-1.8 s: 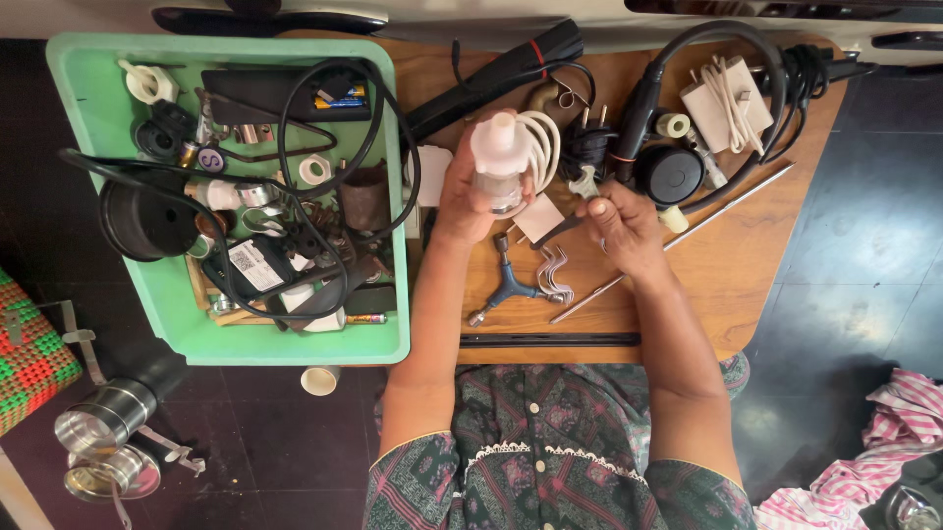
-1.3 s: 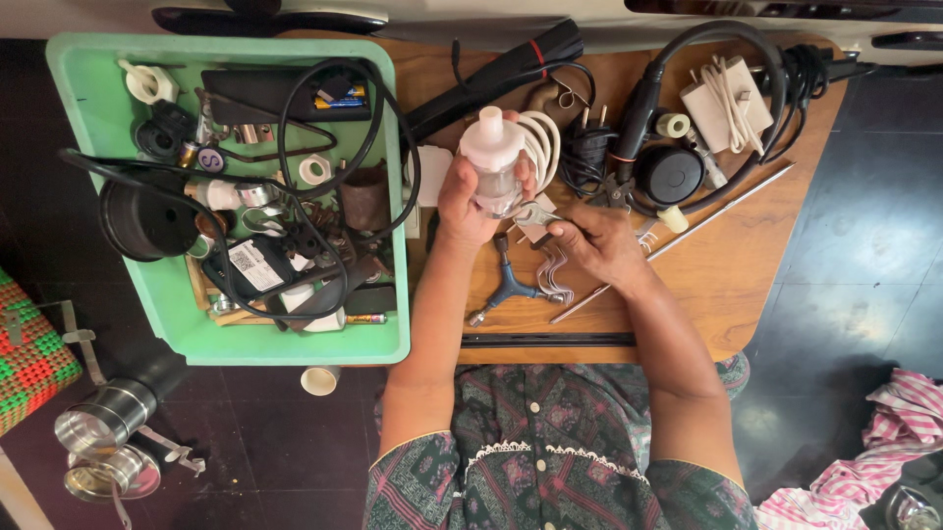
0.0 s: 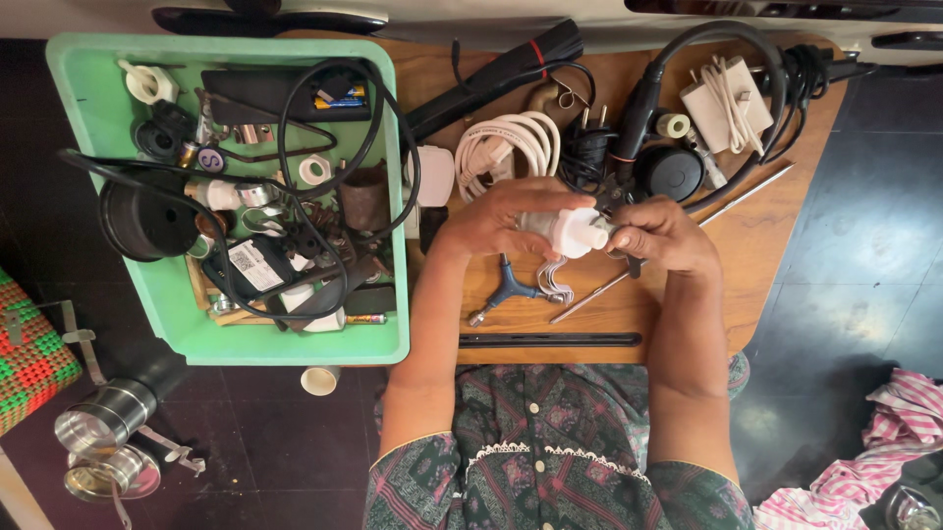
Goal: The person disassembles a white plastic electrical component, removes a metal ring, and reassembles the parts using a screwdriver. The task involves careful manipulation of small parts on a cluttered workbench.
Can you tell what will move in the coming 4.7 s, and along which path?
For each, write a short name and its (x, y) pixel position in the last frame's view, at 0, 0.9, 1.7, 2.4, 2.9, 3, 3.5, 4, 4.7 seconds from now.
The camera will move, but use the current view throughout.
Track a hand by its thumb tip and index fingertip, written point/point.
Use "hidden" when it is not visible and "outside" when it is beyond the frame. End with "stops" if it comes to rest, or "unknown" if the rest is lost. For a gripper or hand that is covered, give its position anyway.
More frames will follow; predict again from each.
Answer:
white and clear plastic cylindrical component: (566, 231) (544, 165) (546, 167) (549, 175) (500, 256) (501, 269) (536, 269) (569, 245) (551, 232)
silver open-ended wrench: (609, 227) (620, 140) (615, 163) stops
long thin metal rod: (707, 221) (707, 221) (707, 221) (666, 330) (767, 273) (734, 285) (768, 257) (758, 278) (761, 295)
left hand: (555, 267)/(586, 205) (555, 196)/(539, 127) (555, 201)/(544, 133) (552, 209)/(543, 147) (512, 278)/(486, 234) (510, 291)/(483, 248) (549, 293)/(522, 245) (559, 279)/(565, 221) (526, 201)/(551, 204)
right hand: (619, 240)/(612, 249) (632, 170)/(640, 151) (607, 313)/(592, 280) (610, 321)/(619, 335) (758, 269)/(784, 262) (744, 272)/(777, 265) (725, 257)/(700, 237) (647, 239)/(669, 232) (679, 281)/(682, 262)

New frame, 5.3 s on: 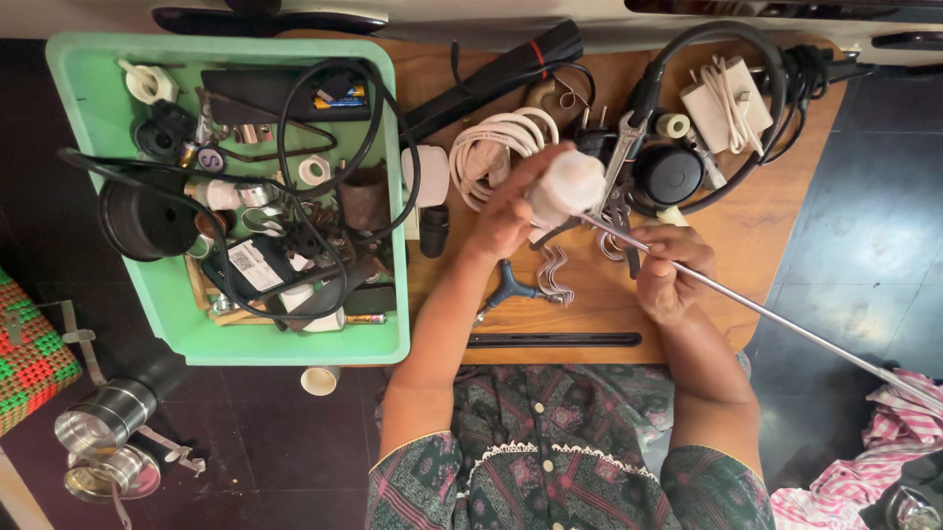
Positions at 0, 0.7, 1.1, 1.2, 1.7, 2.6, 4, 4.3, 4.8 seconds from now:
white and clear plastic cylindrical component: (567, 187) (504, 173) (502, 172) (504, 172) (526, 177) (518, 177) (491, 171) (508, 175) (541, 188)
long thin metal rod: (759, 309) (688, 319) (692, 312) (691, 310) (692, 248) (636, 231) (630, 247) (657, 257) (671, 270)
left hand: (524, 208)/(566, 145) (513, 202)/(504, 127) (514, 200)/(501, 128) (516, 200)/(502, 127) (546, 207)/(530, 146) (550, 205)/(526, 147) (505, 198)/(483, 132) (527, 200)/(501, 135) (557, 213)/(541, 153)
right hand: (657, 265)/(662, 249) (614, 264)/(609, 258) (613, 262)/(609, 254) (609, 261)/(605, 253) (669, 226)/(648, 220) (599, 226)/(603, 205) (582, 238)/(560, 207) (578, 239)/(565, 210) (577, 237)/(573, 217)

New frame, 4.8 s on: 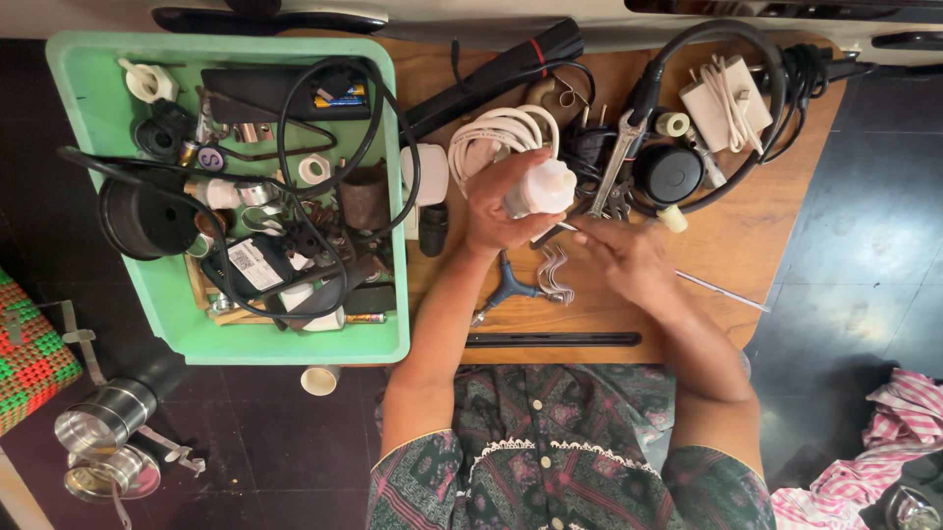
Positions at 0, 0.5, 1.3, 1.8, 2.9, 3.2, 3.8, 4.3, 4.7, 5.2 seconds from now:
white and clear plastic cylindrical component: (542, 188) (580, 214) (539, 163) (556, 181) (539, 169) (542, 170) (547, 174) (570, 200) (559, 183) (558, 169)
long thin metal rod: (672, 271) (714, 301) (672, 290) (677, 280) (685, 263) (684, 266) (684, 272) (726, 306) (670, 277) (696, 310)
left hand: (559, 214)/(542, 154) (587, 242)/(585, 183) (553, 187)/(534, 126) (575, 208)/(556, 144) (535, 192)/(538, 131) (542, 194)/(543, 131) (552, 199)/(548, 134) (577, 230)/(575, 164) (570, 211)/(560, 147) (569, 192)/(554, 135)
right hand: (578, 238)/(574, 217) (588, 245)/(589, 247) (583, 235)/(586, 210) (569, 235)/(586, 235) (589, 238)/(591, 216) (589, 240)/(588, 216) (586, 241)/(588, 223) (588, 241)/(578, 254) (574, 236)/(592, 239) (577, 234)/(604, 228)

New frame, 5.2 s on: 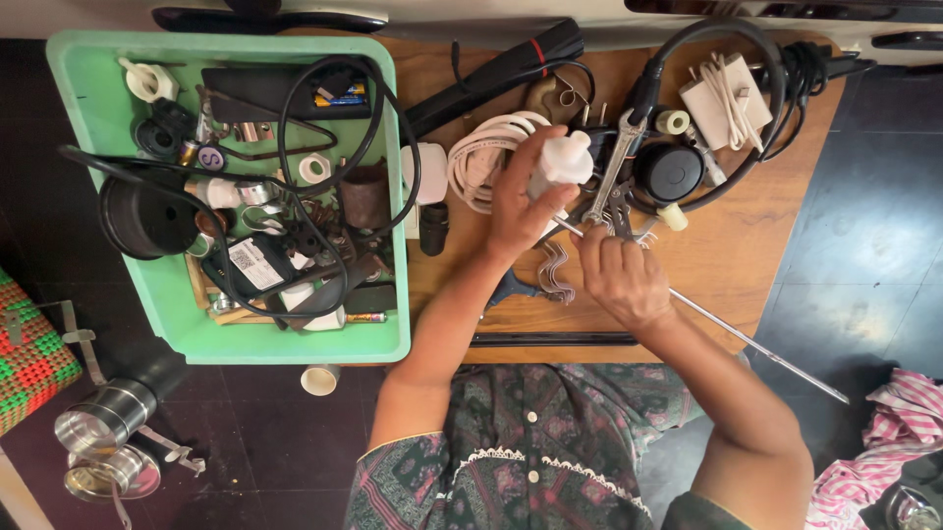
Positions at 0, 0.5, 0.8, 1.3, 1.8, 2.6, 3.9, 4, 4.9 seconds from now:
white and clear plastic cylindrical component: (561, 166) (552, 162) (552, 162) (511, 178) (527, 190) (578, 205) stops
long thin metal rod: (700, 309) (687, 311) (676, 295) (711, 198) (670, 208) stops
left hand: (573, 189)/(558, 132) (561, 180)/(553, 124) (560, 183)/(551, 128) (477, 173)/(545, 143) (496, 206)/(541, 149) (601, 252)/(584, 173) (604, 247)/(588, 173) (604, 246)/(588, 175) (595, 198)/(582, 162)
right hand: (580, 232)/(608, 226) (584, 245)/(587, 216) (593, 250)/(583, 229) (565, 260)/(557, 250) (550, 263)/(543, 243) (604, 239)/(616, 233) (602, 238)/(614, 230) (602, 239)/(614, 231) (599, 252)/(604, 238)

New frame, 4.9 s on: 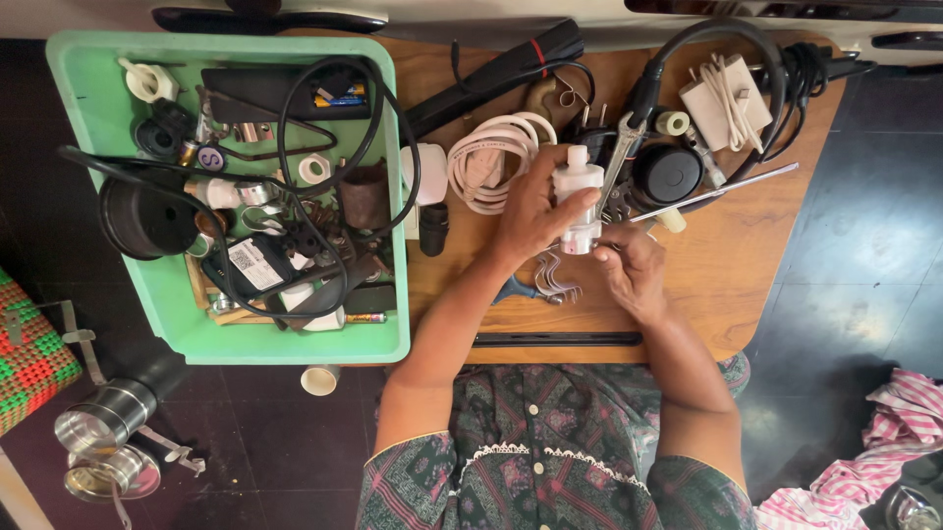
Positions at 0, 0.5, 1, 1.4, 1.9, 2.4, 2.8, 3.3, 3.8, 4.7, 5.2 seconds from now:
white and clear plastic cylindrical component: (578, 199) (581, 203) (579, 199) (584, 201) (579, 201) (584, 204) (581, 200) (584, 203) (577, 221) (581, 214) (586, 208)
left hand: (594, 195)/(580, 159) (601, 192)/(587, 162) (595, 199)/(577, 160) (603, 211)/(582, 163) (595, 212)/(576, 167) (603, 218)/(581, 169) (598, 210)/(578, 162) (601, 220)/(579, 169) (589, 242)/(580, 195) (597, 230)/(578, 181) (604, 226)/(581, 175)

